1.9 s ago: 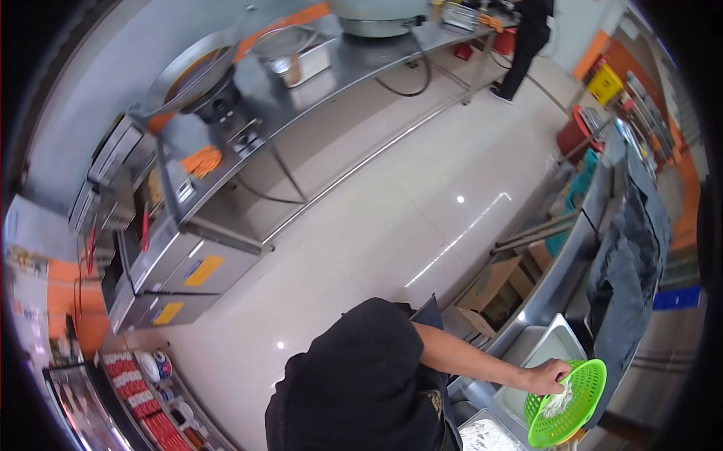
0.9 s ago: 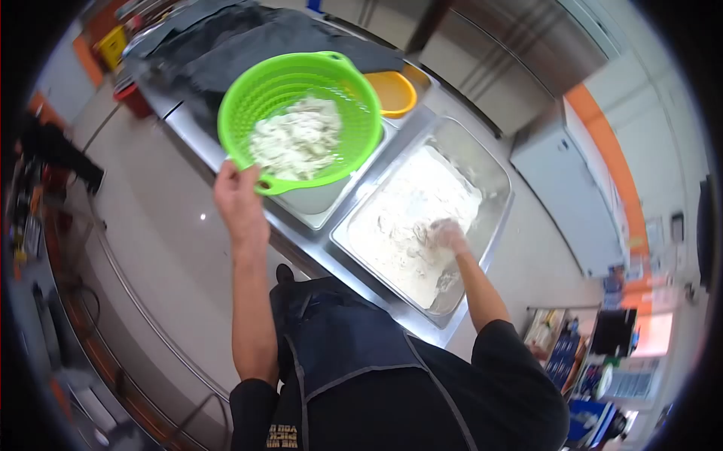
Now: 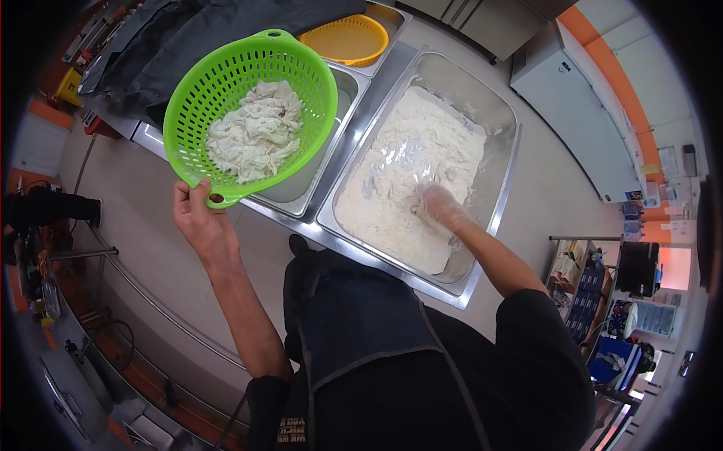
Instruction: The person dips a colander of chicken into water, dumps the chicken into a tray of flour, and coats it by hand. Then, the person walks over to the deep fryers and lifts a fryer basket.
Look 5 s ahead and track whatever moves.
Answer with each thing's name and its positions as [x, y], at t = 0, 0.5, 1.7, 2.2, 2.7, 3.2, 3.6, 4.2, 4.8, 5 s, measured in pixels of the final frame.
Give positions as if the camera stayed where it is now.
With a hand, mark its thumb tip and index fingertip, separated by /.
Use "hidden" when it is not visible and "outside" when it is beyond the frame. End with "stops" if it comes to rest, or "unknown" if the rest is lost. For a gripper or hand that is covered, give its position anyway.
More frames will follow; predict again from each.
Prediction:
green plastic colander: [251, 117] [252, 117] [252, 118] [249, 115] [255, 114] [259, 96] [258, 96] stops
pile of raw chicken pieces: [255, 133] [257, 133] [254, 135] [245, 132] [253, 132] [264, 110] [262, 110] [261, 110] [253, 108] [252, 106]
left hand: [202, 177]/[197, 185] [199, 176]/[195, 185] [198, 169]/[191, 178] [202, 158]/[195, 166] [205, 150]/[200, 156] [200, 132]/[195, 136] [202, 131]/[198, 135] [202, 132]/[196, 136] stops
right hand: [421, 204]/[422, 191] [436, 186]/[439, 179] [451, 176]/[459, 164] [442, 150]/[444, 131] [368, 103]/[373, 84] [434, 205]/[438, 200] [430, 228]/[436, 225] [460, 183]/[462, 179] [287, 77]/[288, 56] [382, 92]/[384, 82]

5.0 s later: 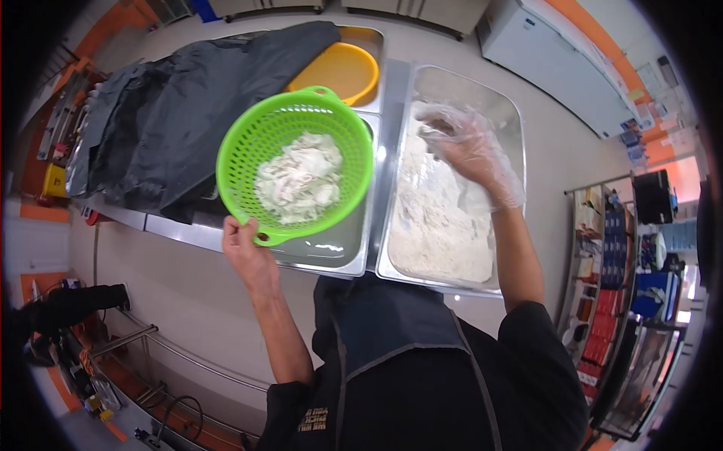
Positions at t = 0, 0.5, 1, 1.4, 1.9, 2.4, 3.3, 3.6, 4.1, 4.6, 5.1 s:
green plastic colander: [295, 165] [293, 163] [295, 163] [292, 163] [289, 163] [291, 163] [290, 166] [295, 169] [312, 185] [316, 192] [296, 210]
pile of raw chicken pieces: [298, 179] [332, 182] [326, 178] [333, 179] [336, 177] [337, 177] [334, 163] [330, 164] [316, 219] [306, 242] [333, 315]
left hand: [251, 217]/[246, 227] [253, 216]/[247, 221] [252, 217]/[248, 221] [251, 217]/[247, 222] [249, 222]/[247, 219] [249, 222]/[247, 221] [247, 218]/[244, 220] [252, 216]/[246, 225] [271, 233]/[265, 242] [286, 240]/[282, 248] [343, 405]/[341, 403]
right hand: [426, 139]/[422, 127] [421, 234]/[420, 231] [451, 227]/[454, 227] [454, 200]/[456, 197] [465, 217]/[466, 217] [485, 204]/[483, 202] [480, 176]/[482, 173] [468, 196]/[471, 190] [344, 170]/[340, 154] [414, 187]/[407, 174] [385, 350]/[371, 342]

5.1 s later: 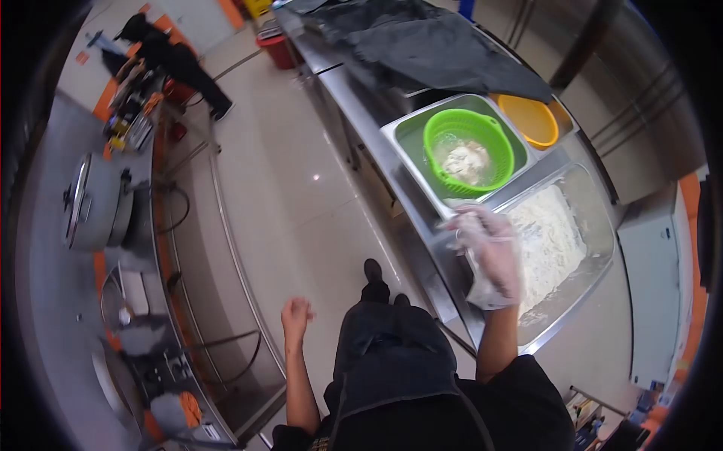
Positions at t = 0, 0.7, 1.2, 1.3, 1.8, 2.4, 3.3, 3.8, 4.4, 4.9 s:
left hand: [307, 304]/[306, 303] [255, 448]/[258, 447] [206, 431]/[212, 441] [207, 430]/[212, 440] [209, 431]/[216, 436] [207, 429]/[213, 438] outside outside outside [332, 370]/[336, 372]
right hand: [460, 226]/[453, 215] [246, 403]/[251, 398] [218, 387]/[226, 382] [216, 379]/[224, 374] [247, 333]/[255, 333] [245, 329]/[252, 328] [247, 343]/[254, 341] [278, 357]/[283, 357] [316, 355]/[323, 356] [430, 289]/[426, 276]

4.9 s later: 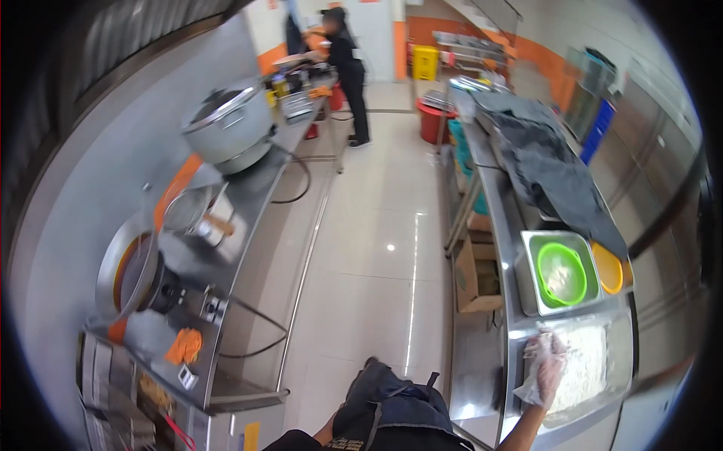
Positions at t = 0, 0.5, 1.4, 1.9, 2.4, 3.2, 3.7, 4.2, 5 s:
green plastic colander: [561, 274] [561, 274] [571, 268] [559, 273] [565, 270] [557, 272] [561, 266] [563, 273] [564, 255]
pile of raw chicken pieces: [559, 280] [559, 280] [563, 274] [554, 279] [556, 271] [550, 284] [555, 267] stops
left hand: [359, 400]/[360, 405] [470, 297]/[465, 301] [560, 278]/[568, 276] [558, 250]/[551, 246] [568, 241]/[566, 235] [550, 248]/[548, 246] [556, 240]/[554, 235] [560, 247]/[558, 243] [556, 234]/[555, 233]
right hand: [540, 335]/[537, 328] [601, 354]/[600, 359] [590, 376]/[590, 377] [588, 377]/[587, 378] stops

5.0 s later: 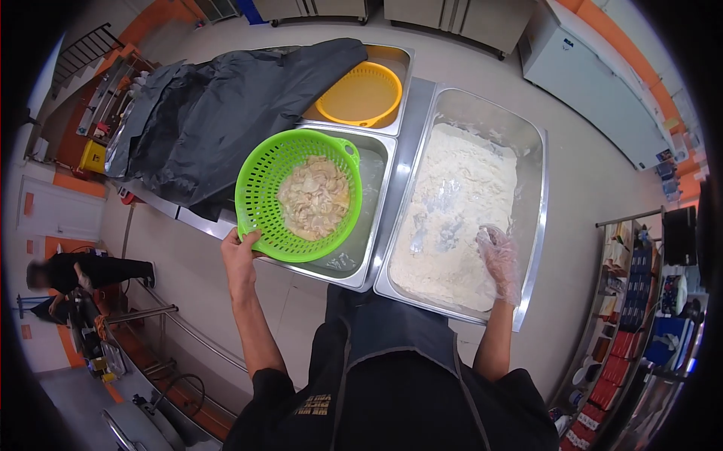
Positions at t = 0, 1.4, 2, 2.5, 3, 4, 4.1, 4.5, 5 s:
green plastic colander: [299, 194] [285, 180] [300, 198] [284, 200] [287, 202] [311, 195] [314, 196] [315, 192] [307, 199]
pile of raw chicken pieces: [314, 197] [308, 178] [320, 198] [304, 191] [307, 193] [325, 186] [327, 186] [330, 185] [319, 189]
left hand: [257, 230]/[257, 225] [260, 237]/[259, 231] [286, 248]/[282, 243] [282, 253]/[279, 247] [284, 254]/[280, 247] [314, 259]/[311, 248] [317, 258]/[314, 248] [319, 255]/[318, 243] [312, 257]/[310, 243]
right hand: [481, 237]/[482, 231] [461, 255]/[461, 245] [461, 260]/[461, 250] [459, 261]/[460, 250] stops

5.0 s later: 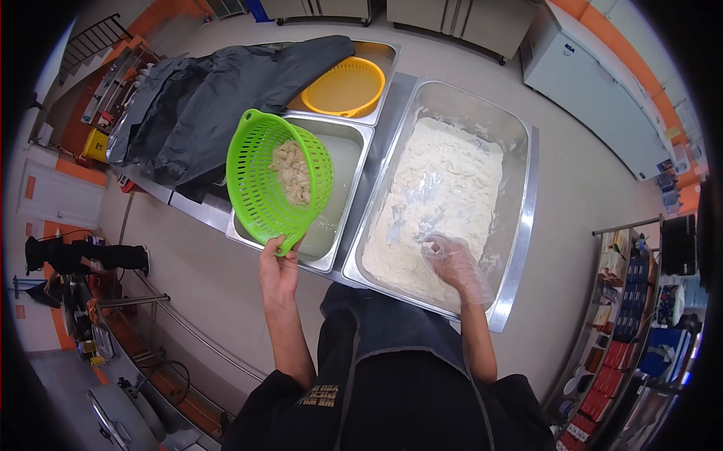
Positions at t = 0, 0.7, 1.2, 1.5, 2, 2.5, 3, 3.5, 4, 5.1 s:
green plastic colander: [279, 180] [261, 182] [254, 177] [253, 173] [247, 173] [248, 174] [249, 175] [247, 175] [250, 175] [247, 182]
pile of raw chicken pieces: [291, 171] [271, 171] [268, 166] [266, 163] [263, 163] [262, 164] [264, 166] [262, 168] [265, 168] [264, 176]
left hand: [280, 236]/[280, 224] [265, 238]/[264, 225] [257, 234]/[256, 223] [256, 230]/[254, 221] [252, 231]/[251, 222] [250, 230]/[249, 222] [251, 232]/[250, 225] [249, 231]/[248, 224] [253, 232]/[252, 223] [250, 240]/[248, 233]
right hand: [428, 251]/[428, 241] [412, 237]/[410, 231] [401, 264]/[406, 255] [428, 235]/[434, 226] [410, 185]/[422, 166] [429, 219]/[434, 217] [439, 201]/[445, 207] [473, 155]/[478, 153] [411, 206]/[424, 188] [429, 260]/[430, 247]

